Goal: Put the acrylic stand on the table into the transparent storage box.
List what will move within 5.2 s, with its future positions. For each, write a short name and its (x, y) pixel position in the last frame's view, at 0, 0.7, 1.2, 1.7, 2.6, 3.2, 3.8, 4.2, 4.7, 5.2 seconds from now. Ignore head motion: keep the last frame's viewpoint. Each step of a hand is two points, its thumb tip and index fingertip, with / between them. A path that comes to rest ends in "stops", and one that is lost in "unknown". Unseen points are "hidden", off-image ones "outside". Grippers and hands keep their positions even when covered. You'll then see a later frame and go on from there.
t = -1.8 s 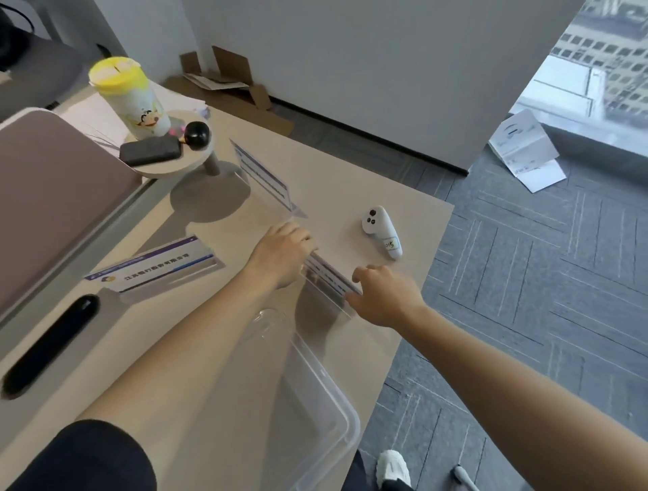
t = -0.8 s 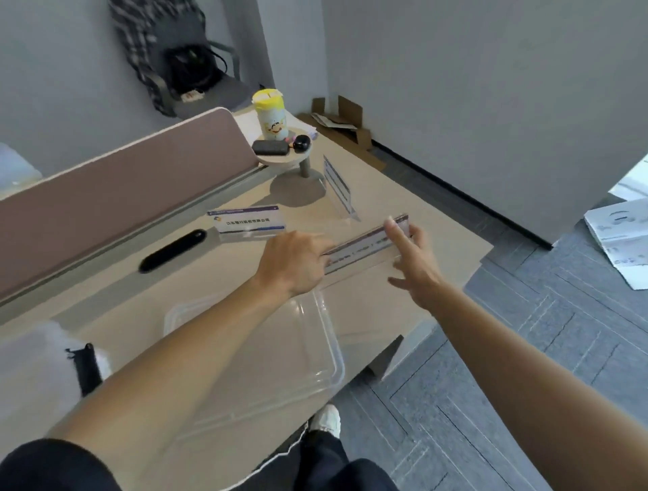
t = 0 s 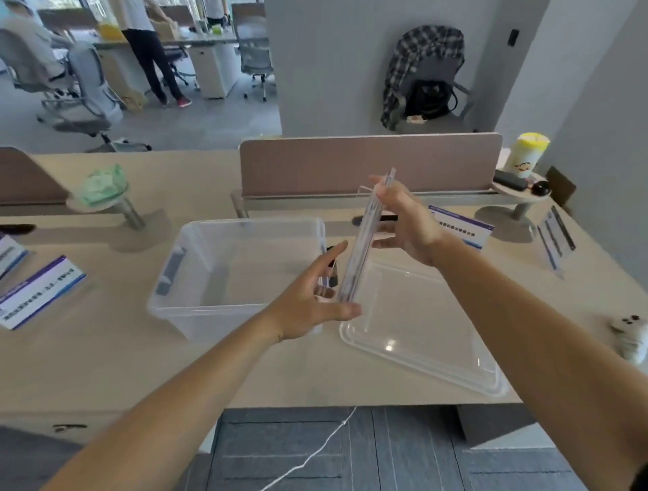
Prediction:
acrylic name stand with purple-edged card: (364, 241) (240, 211) (236, 265) (238, 286) (215, 282) (198, 281) (199, 281) (197, 280) (203, 286) (200, 285)
left hand: (365, 310)/(352, 242) (240, 245)/(235, 217) (193, 273)/(184, 253) (183, 272)/(175, 249) (181, 274)/(176, 253) (179, 274)/(174, 251) (178, 275)/(175, 253) (180, 273)/(178, 253) (168, 272)/(178, 254) (167, 270)/(176, 253)
right hand: (368, 187)/(364, 182) (223, 185)/(241, 176) (214, 239)/(231, 235) (217, 259)/(238, 256) (197, 298)/(209, 261) (178, 297)/(193, 260) (182, 299)/(194, 259) (193, 273)/(204, 251) (192, 286)/(196, 272) (192, 284)/(199, 262)

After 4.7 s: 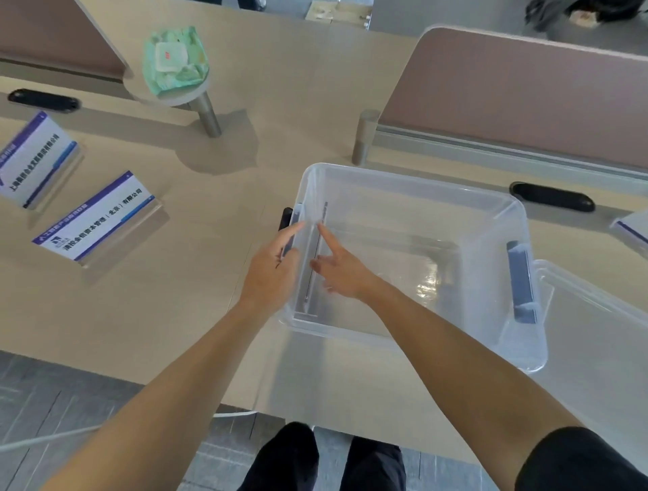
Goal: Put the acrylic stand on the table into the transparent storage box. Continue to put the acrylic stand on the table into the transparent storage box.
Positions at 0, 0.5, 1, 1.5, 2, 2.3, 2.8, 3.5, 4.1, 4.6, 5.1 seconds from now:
left hand: (290, 250)/(305, 223) (291, 248)/(304, 222) (314, 236)/(312, 216) (521, 260)/(518, 240) outside outside outside outside outside outside outside
right hand: (309, 264)/(309, 238) (311, 263)/(319, 227) (345, 219)/(346, 221) outside/(642, 290) outside outside outside outside outside outside outside

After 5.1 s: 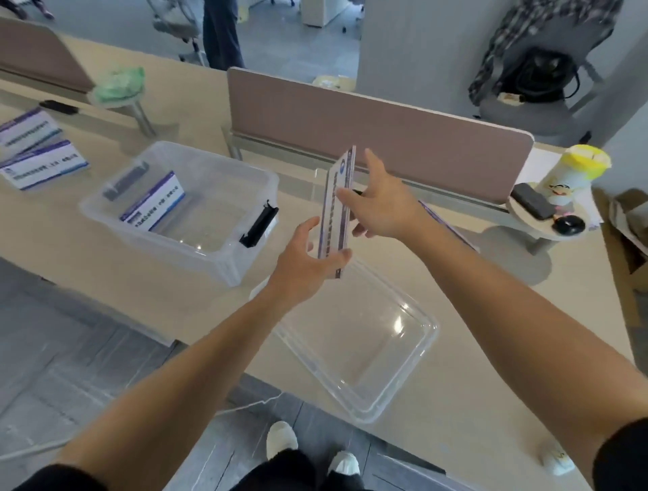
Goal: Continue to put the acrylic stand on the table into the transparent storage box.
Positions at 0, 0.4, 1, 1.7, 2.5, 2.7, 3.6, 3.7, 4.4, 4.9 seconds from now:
acrylic name stand with purple-edged card: (336, 211) (223, 208) (208, 190) (199, 203) (189, 216) (190, 215) (166, 208) stops
left hand: (350, 249)/(319, 216) (224, 239)/(209, 213) (147, 198)/(151, 183) (143, 180)/(155, 166) (139, 172)/(145, 151) (138, 170)/(145, 150) (139, 169)/(147, 149) (140, 169)/(146, 149) (142, 174)/(149, 160) (199, 198)/(215, 196)
right hand: (340, 189)/(365, 145) (222, 199)/(223, 187) (213, 172)/(211, 170) (200, 188)/(203, 185) (182, 205)/(196, 184) (179, 211)/(194, 187) (152, 201)/(171, 178) (153, 200)/(172, 177) (163, 187)/(175, 180) (220, 211)/(229, 219)

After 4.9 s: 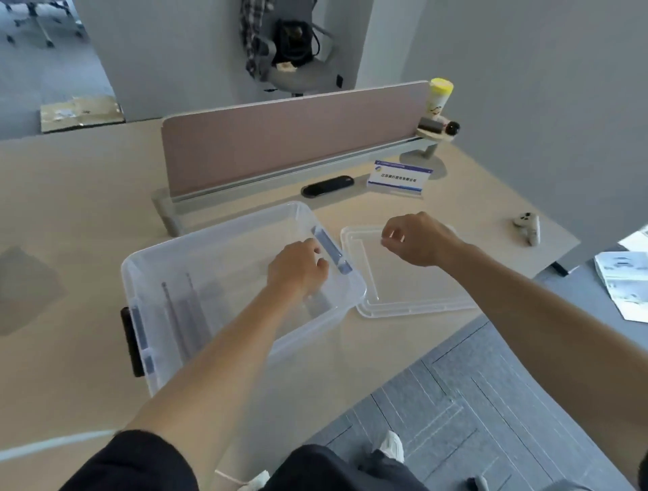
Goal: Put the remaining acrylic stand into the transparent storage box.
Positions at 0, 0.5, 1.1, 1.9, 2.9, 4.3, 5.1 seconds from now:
acrylic name stand with purple-edged card: (399, 178) (399, 178) (399, 178) (398, 185) (428, 195) (243, 268) (246, 300)
left hand: (321, 254)/(317, 246) (434, 236)/(427, 230) (419, 176)/(411, 170) (390, 175)/(390, 177) (474, 206)/(446, 208) (230, 288)/(212, 281) (166, 310)/(133, 285)
right hand: (383, 239)/(384, 242) (505, 227)/(500, 230) (461, 174)/(459, 174) (422, 173)/(416, 176) (438, 164)/(418, 167) (239, 244)/(232, 230) (237, 304)/(228, 257)

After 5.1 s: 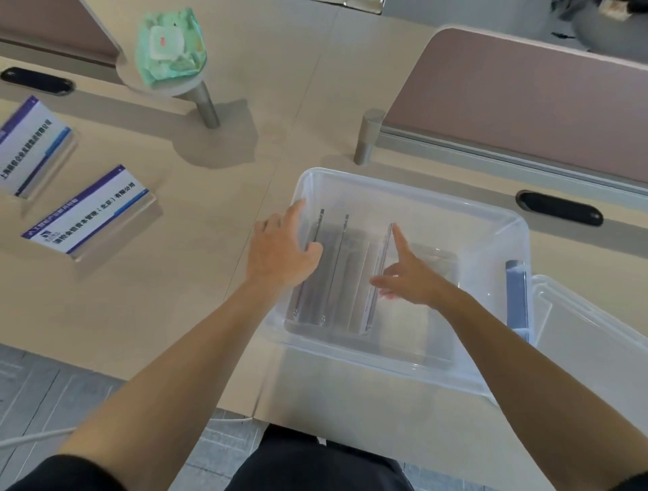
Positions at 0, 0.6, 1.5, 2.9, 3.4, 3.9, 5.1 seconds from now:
acrylic name stand with purple-edged card: (378, 278) (361, 276) (358, 273) (357, 275) (354, 285) stops
acrylic name stand with purple-edged card: (87, 211) (87, 211) (87, 211) (87, 211) (87, 211) (90, 211) (186, 158)
left hand: (309, 243)/(299, 199) (307, 242)/(299, 199) (343, 277)/(322, 279) (343, 276)/(318, 280) (171, 258)/(181, 255) outside (95, 190)/(98, 196)
right hand: (368, 279)/(392, 225) (349, 279)/(359, 230) (346, 277)/(351, 250) (352, 272)/(356, 247) (238, 239)/(251, 240) (78, 190)/(88, 182) (97, 146)/(108, 103)

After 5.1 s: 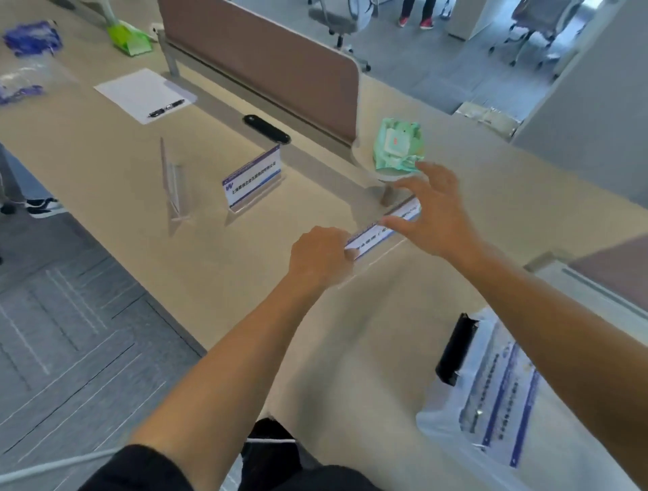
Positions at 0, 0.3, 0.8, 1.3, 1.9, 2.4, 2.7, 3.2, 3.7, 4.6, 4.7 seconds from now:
acrylic name stand with purple-edged card: (383, 231) (489, 269) (605, 338) (592, 373) (582, 415) (532, 442) (523, 430) (524, 427) (515, 419) (511, 414) (510, 414)
left hand: (352, 246)/(343, 249) (494, 301)/(484, 307) outside outside (597, 415)/(596, 372) (514, 367)/(514, 341) (512, 365)/(513, 338) (505, 360)/(510, 342) stops
right hand: (380, 220)/(395, 191) (532, 245)/(589, 207) outside outside outside (599, 444)/(601, 399) (569, 430)/(597, 390) (570, 447)/(585, 389) (558, 434)/(579, 385) (560, 420)/(576, 383) (562, 421)/(574, 383)

